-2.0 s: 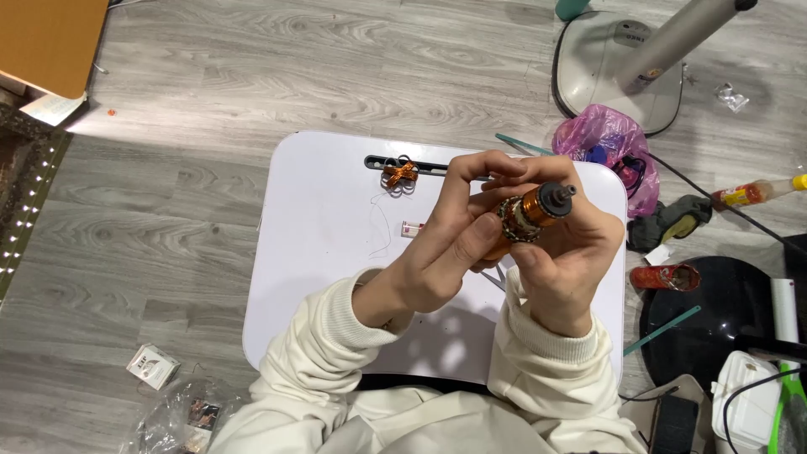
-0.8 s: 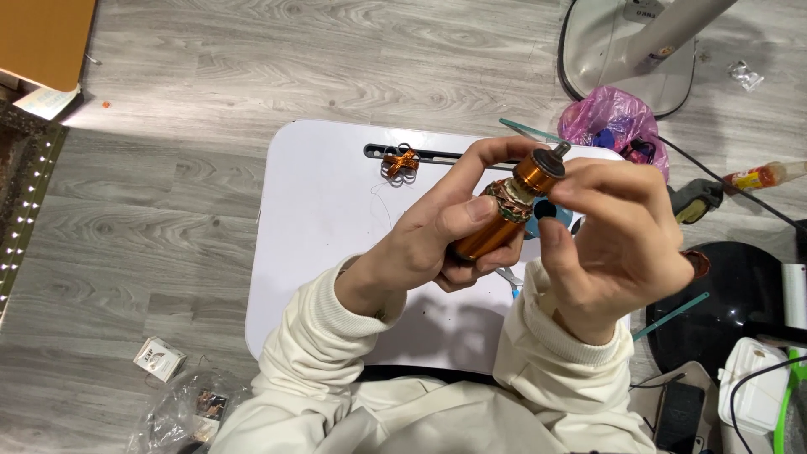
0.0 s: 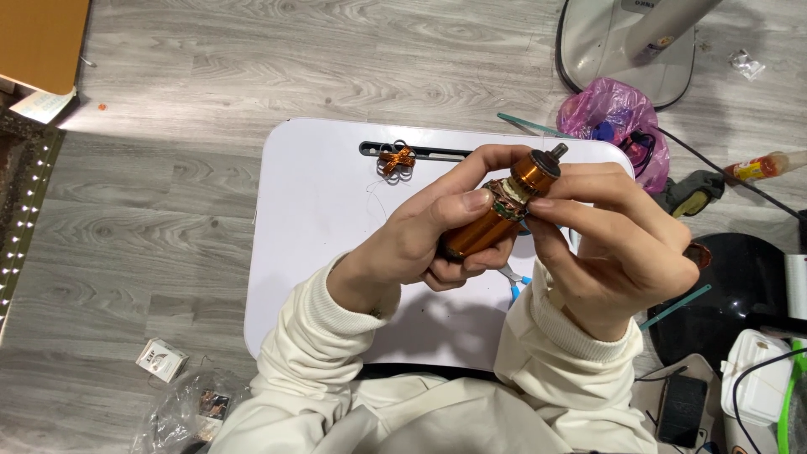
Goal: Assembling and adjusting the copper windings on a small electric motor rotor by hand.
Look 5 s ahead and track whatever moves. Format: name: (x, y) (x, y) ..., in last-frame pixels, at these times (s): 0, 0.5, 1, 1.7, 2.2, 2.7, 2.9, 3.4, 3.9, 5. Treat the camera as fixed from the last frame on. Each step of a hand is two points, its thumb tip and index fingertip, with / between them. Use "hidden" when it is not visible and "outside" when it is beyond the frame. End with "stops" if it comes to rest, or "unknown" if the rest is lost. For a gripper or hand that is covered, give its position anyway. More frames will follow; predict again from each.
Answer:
left hand: (490, 192)/(538, 165) (493, 190)/(539, 169) (490, 188)/(536, 167) (489, 191)/(530, 162) (495, 197)/(536, 168) (503, 205)/(534, 164) (506, 204)/(532, 156) (483, 192)/(521, 157) (480, 195)/(518, 158) (476, 214)/(501, 205)
right hand: (533, 200)/(540, 203) (536, 209)/(540, 204) (532, 207)/(538, 203) (533, 195)/(536, 202) (536, 207)/(539, 205) (526, 211)/(542, 208) (518, 213)/(538, 204) (512, 219)/(532, 214) (510, 213)/(521, 218) (520, 230)/(521, 219)

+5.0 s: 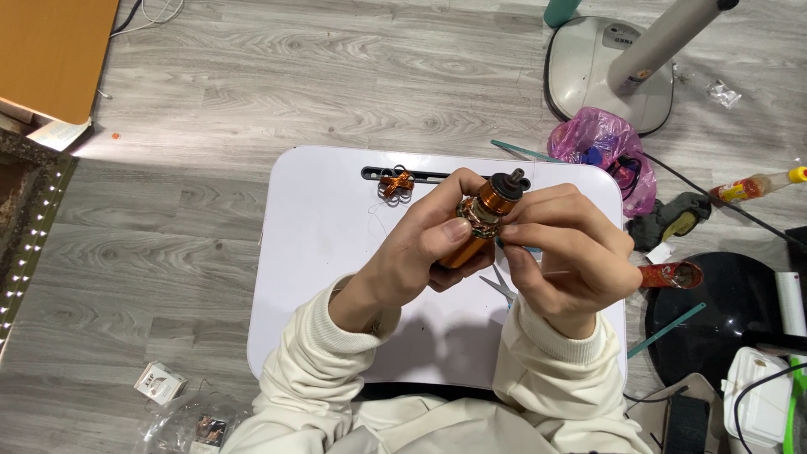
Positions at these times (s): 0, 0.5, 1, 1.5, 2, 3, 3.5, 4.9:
copper-wound motor rotor: (480, 219) (490, 227) (494, 229) (496, 232) (493, 234) (482, 212) (484, 216) (505, 225)
left hand: (470, 223)/(492, 217) (480, 233)/(503, 225) (482, 230)/(502, 226) (482, 237)/(509, 225) (479, 238)/(499, 225) (471, 230)/(479, 200) (462, 228)/(480, 200) (486, 253)/(476, 192)
right hand: (509, 239)/(510, 229) (517, 230)/(528, 222) (513, 239)/(521, 231) (534, 222)/(540, 213) (531, 243)/(525, 232) (498, 241)/(517, 233) (493, 246)/(512, 238) (522, 254)/(506, 202)

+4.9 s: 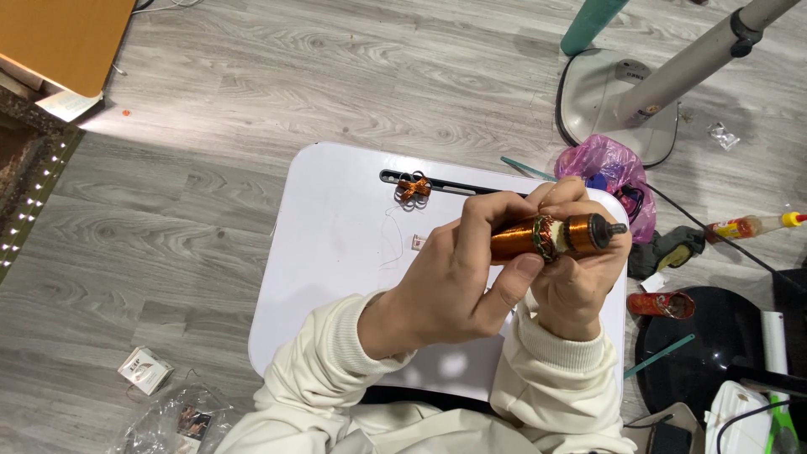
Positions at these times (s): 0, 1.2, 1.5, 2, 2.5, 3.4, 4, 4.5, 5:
copper-wound motor rotor: (549, 237) (561, 255) (574, 252) (578, 242) (556, 249) (583, 274) (607, 285) (578, 286) (581, 269)
left hand: (532, 263)/(521, 202) (544, 283)/(551, 217) (560, 273)/(544, 216) (562, 252)/(549, 210) (524, 277)/(532, 248) (549, 279)/(560, 291) (571, 307)/(564, 260) (557, 280)/(528, 292) (564, 260)/(584, 273)
right hand: (565, 267)/(547, 215) (579, 274)/(563, 232) (571, 285)/(577, 227) (557, 257)/(579, 218) (550, 270)/(557, 220) (558, 281)/(559, 258) (582, 284)/(578, 265) (539, 284)/(549, 265) (540, 315)/(560, 246)

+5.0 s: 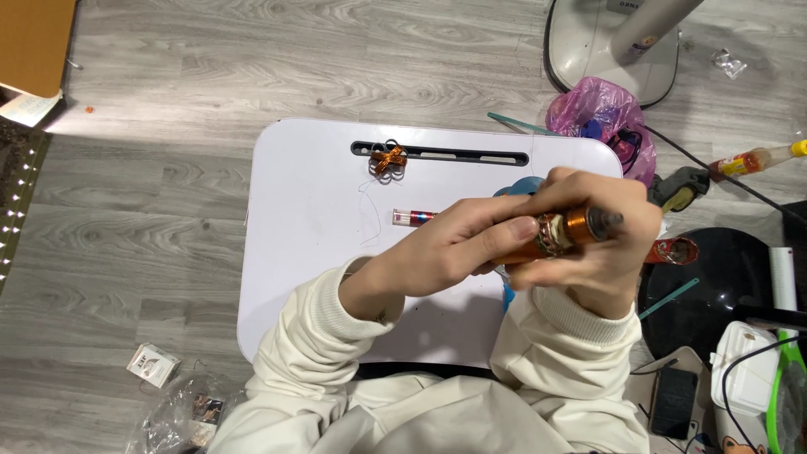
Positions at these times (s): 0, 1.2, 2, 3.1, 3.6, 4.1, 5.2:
copper-wound motor rotor: (550, 235) (501, 192) (500, 190) (524, 212) (515, 202) (514, 197) (508, 191)
left hand: (527, 227)/(554, 238) (471, 182)/(523, 198) (485, 205)/(523, 197) (492, 208)/(533, 214) (483, 205)/(530, 200) (487, 201)/(520, 175) (492, 201)/(518, 174)
right hand: (508, 288)/(528, 210) (520, 216)/(534, 213) (512, 227)/(521, 221) (523, 244)/(494, 193) (551, 218)/(580, 186) (532, 219)/(549, 208) (536, 206)/(550, 201)

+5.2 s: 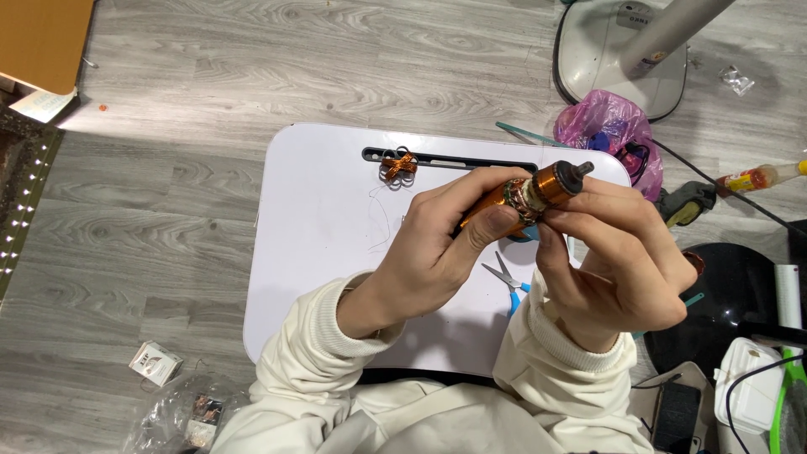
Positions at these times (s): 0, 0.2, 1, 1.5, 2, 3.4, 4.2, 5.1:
copper-wound motor rotor: (522, 201) (522, 201) (522, 201) (520, 198) (520, 203) (554, 285) (561, 303) (567, 311)
left hand: (508, 210)/(532, 184) (508, 210)/(531, 183) (516, 214)/(532, 181) (517, 219)/(533, 175) (508, 221)/(532, 184) (547, 310)/(542, 256) (552, 325)/(542, 279) (553, 333)/(549, 295)
right hand: (549, 216)/(564, 212) (548, 226)/(559, 210) (545, 216)/(556, 210) (546, 235)/(558, 227) (577, 246)/(594, 244) (633, 256)/(645, 254) (643, 240)/(646, 234) (641, 225)/(644, 220)

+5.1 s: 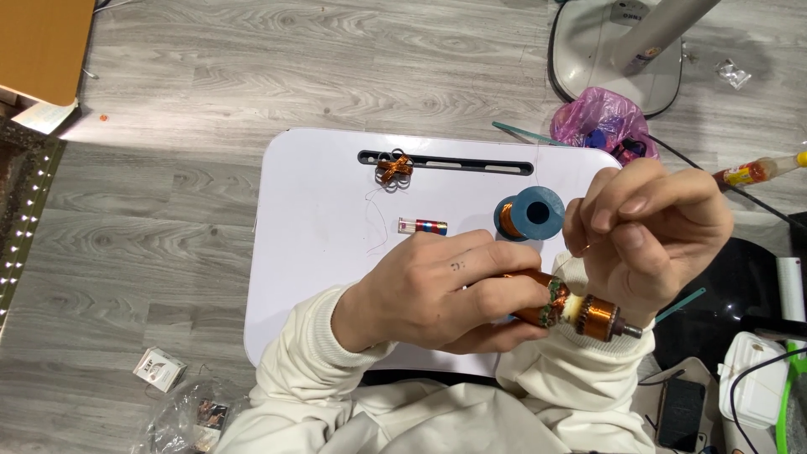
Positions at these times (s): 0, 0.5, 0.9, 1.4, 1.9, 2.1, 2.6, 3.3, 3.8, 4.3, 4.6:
copper-wound motor rotor: (557, 305) (552, 276) (550, 246) (529, 230) (503, 234) (508, 235) (543, 249) (515, 251) (478, 273) (492, 260) (503, 246)
left hand: (545, 328)/(539, 290) (541, 300)/(531, 258) (535, 263)/(517, 234) (502, 224)/(514, 238) (506, 257)/(502, 204) (529, 255)/(503, 206) (538, 244)/(530, 224) (506, 259)/(490, 215) (469, 281)/(466, 232) (503, 277)/(482, 219) (519, 268)/(496, 207)
right hand: (629, 220)/(633, 214) (680, 265)/(656, 214) (541, 264)/(563, 217) (525, 246)/(552, 211) (502, 253)/(522, 222) (528, 252)/(530, 222) (568, 281)/(608, 289) (543, 333)/(547, 305) (516, 341)/(543, 316) (552, 303)/(554, 307) (552, 285)/(563, 284)

